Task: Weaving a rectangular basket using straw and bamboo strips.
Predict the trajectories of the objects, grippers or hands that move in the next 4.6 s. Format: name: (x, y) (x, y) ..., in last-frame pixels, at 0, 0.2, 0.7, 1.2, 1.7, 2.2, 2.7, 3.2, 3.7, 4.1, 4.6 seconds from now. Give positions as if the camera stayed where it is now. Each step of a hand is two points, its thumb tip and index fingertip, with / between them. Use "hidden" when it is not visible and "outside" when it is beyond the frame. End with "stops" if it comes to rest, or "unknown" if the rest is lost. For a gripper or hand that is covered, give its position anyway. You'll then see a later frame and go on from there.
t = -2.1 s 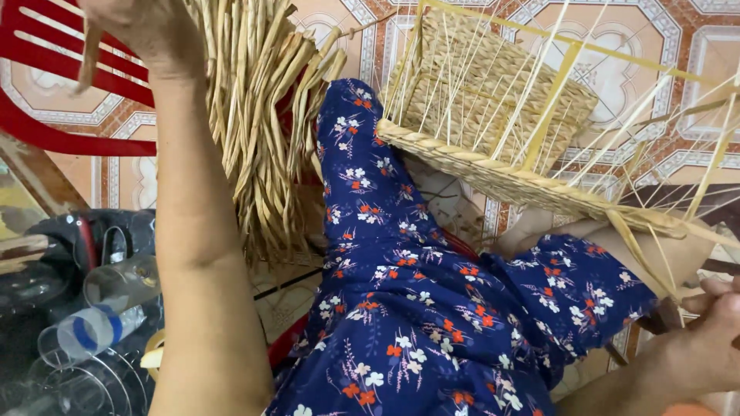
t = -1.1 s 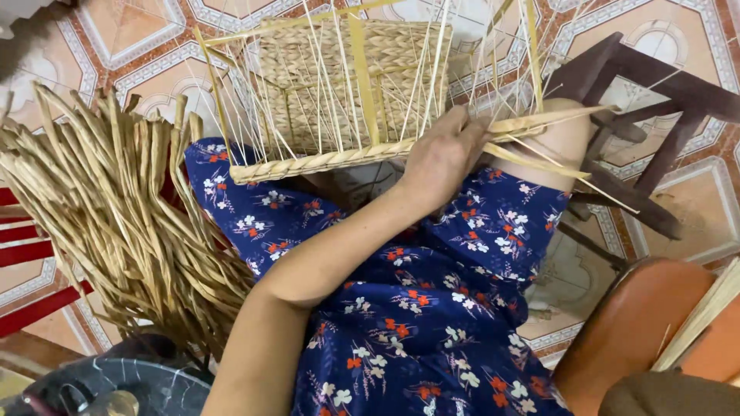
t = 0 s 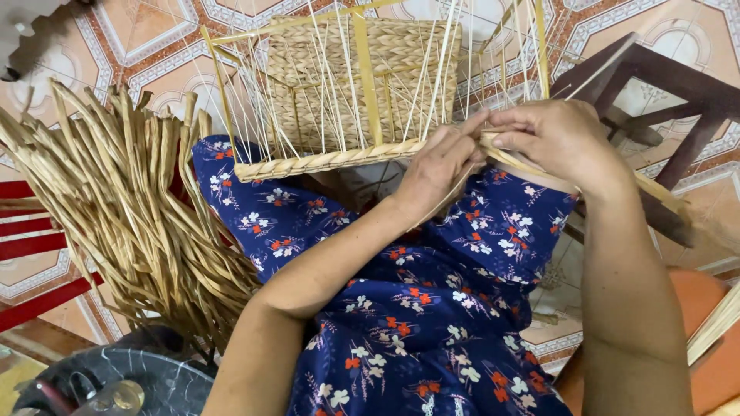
long flat straw strand: (532, 170) (603, 155) (569, 140) (601, 100) (598, 104) (599, 105) (601, 117) (572, 134) (608, 143) (554, 135) hidden
left hand: (479, 159)/(470, 157) (484, 154)/(477, 147) (488, 125)/(483, 118) (505, 130)/(499, 125) (503, 130)/(499, 128) (506, 131)/(500, 127) (507, 129)/(512, 117) (519, 120)/(521, 120) (512, 118)/(515, 118) (520, 144)/(512, 112) (531, 138)/(529, 129)
right hand: (491, 139)/(491, 122) (489, 136)/(493, 125) (503, 174)/(516, 163) (534, 153)/(537, 139) (500, 188)/(517, 173) (546, 153)/(549, 147) (537, 108)/(527, 103) (535, 151)/(532, 134) (597, 133)/(586, 134) (519, 179)/(537, 148) (557, 141)/(572, 129)

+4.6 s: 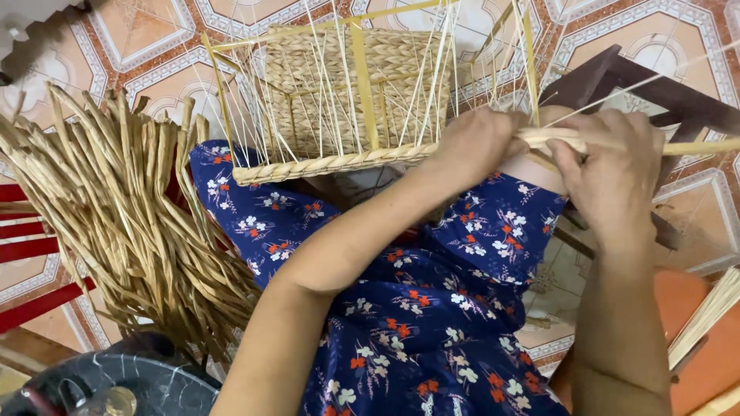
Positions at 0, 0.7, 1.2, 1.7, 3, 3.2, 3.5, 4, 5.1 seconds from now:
left hand: (523, 142)/(521, 133) (516, 128)/(511, 119) (526, 135)/(538, 119) (513, 139)/(500, 123) (527, 128)/(512, 117) (528, 124)/(514, 120) (525, 122)/(511, 117) (536, 124)/(512, 126) (527, 129)/(516, 128)
right hand: (547, 144)/(561, 132) (590, 117)/(576, 118) (546, 134)/(562, 114) (547, 138)/(550, 129) (544, 111)/(538, 98) (536, 108)/(527, 98) (526, 101)/(520, 102) (563, 103)/(561, 105) (527, 101)/(533, 113)

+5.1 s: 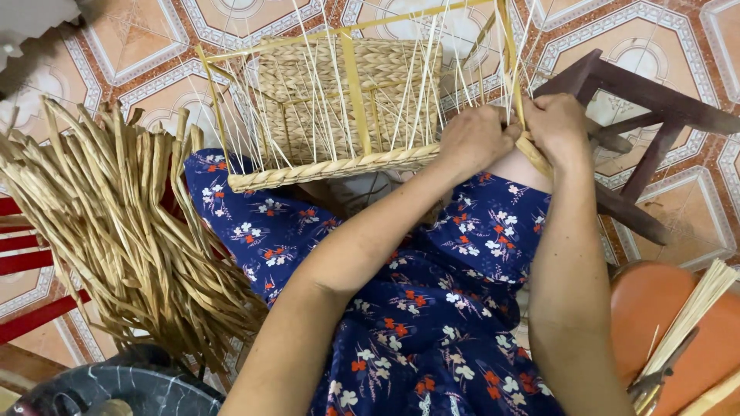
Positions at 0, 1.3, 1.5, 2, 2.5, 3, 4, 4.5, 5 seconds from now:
unfinished rectangular basket with yellow frame: (361, 104) (359, 105) (362, 105) (363, 105) (362, 109) (368, 113) (440, 28) (420, 41) (394, 57)
left hand: (519, 129)/(508, 128) (462, 160)/(473, 137) (471, 159)/(478, 141) (519, 138)/(532, 115) (521, 128)/(524, 117) (542, 118)/(533, 102) unknown
right hand: (519, 102)/(525, 113) (606, 135)/(612, 123) (608, 137)/(619, 124) (582, 158)/(587, 153) (554, 141)/(546, 125) (550, 130)/(544, 116) outside unknown

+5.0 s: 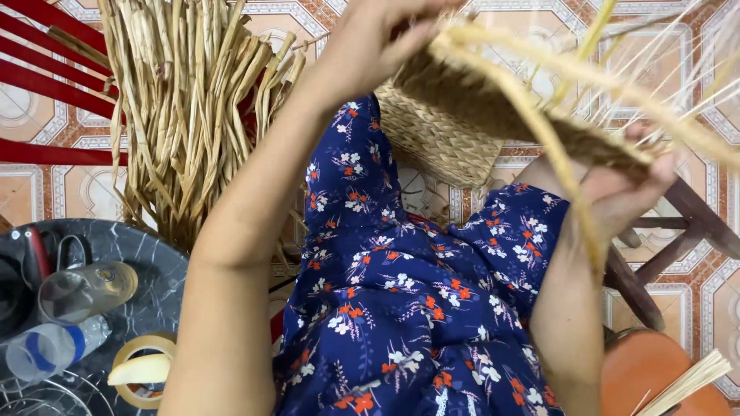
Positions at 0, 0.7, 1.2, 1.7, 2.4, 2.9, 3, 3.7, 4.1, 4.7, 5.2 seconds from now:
unfinished rectangular basket with yellow frame: (561, 81) (535, 97) (534, 96) (538, 92) (535, 108) (538, 106) (539, 107) (539, 100) stops
right hand: (672, 161)/(659, 139) (554, 179)/(549, 179) (411, 113)/(410, 115) (462, 153)/(466, 146) (426, 198)/(439, 177) (486, 149)/(485, 134) (471, 174)/(464, 161) (437, 135)/(451, 116) (439, 121)/(436, 105) (499, 109)/(495, 98) (590, 130)/(554, 135)

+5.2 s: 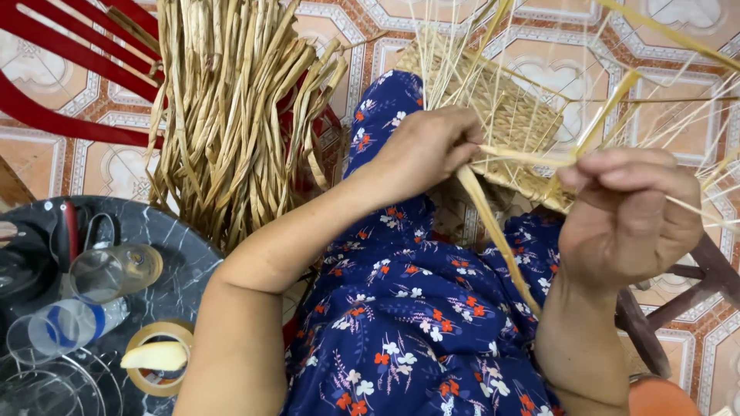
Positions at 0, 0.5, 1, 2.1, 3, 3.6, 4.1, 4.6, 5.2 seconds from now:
unfinished rectangular basket with yellow frame: (580, 139) (581, 140) (582, 147) (570, 151) stops
long thin straw strand: hidden hidden hidden hidden hidden (189, 44) hidden hidden (569, 282)
left hand: (477, 150)/(468, 146) (485, 156)/(478, 156) (477, 138)/(465, 141) (295, 106)/(280, 97) (175, 61)/(134, 44) (165, 43)/(165, 42) unknown
right hand: (660, 184)/(616, 181) (541, 171)/(550, 135) (580, 237)/(567, 206) (621, 284)/(612, 263) (616, 278)/(605, 257) (604, 269)/(592, 247) (592, 261)/(581, 239) (566, 244)/(571, 212) (738, 297)/(733, 279)

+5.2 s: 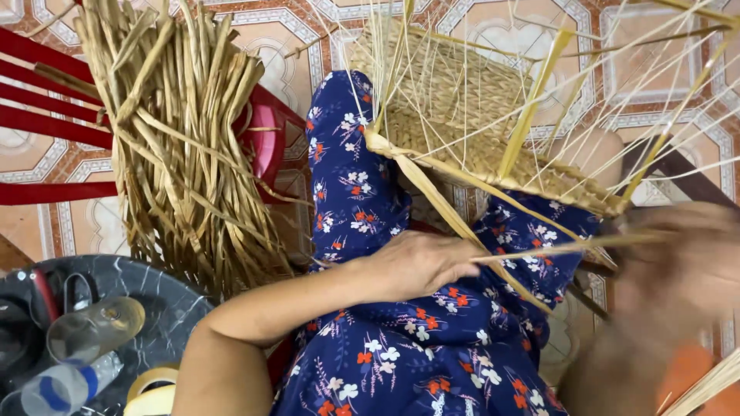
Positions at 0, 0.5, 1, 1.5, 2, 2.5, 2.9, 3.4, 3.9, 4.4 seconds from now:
long thin straw strand: (532, 252) (480, 205) (427, 158) (548, 189) (593, 264) (553, 190) (560, 143) (567, 128) (563, 127) (554, 157)
left hand: (475, 269)/(481, 256) (425, 159)/(424, 138) (405, 168)/(400, 161) (407, 174)/(402, 167) (413, 147)/(405, 127) (424, 161)/(419, 153) (425, 149)/(423, 144) (443, 153)/(440, 150) (436, 153)/(434, 148) (448, 169)/(456, 148)
right hand: (696, 237)/(689, 220) (636, 282)/(634, 258) (444, 164)/(447, 154) (415, 155)/(429, 150) (476, 210)/(475, 197) (444, 161)/(443, 129) (439, 153)/(438, 145) (504, 177)/(520, 141) (631, 198)/(689, 113) (621, 153)/(637, 130)

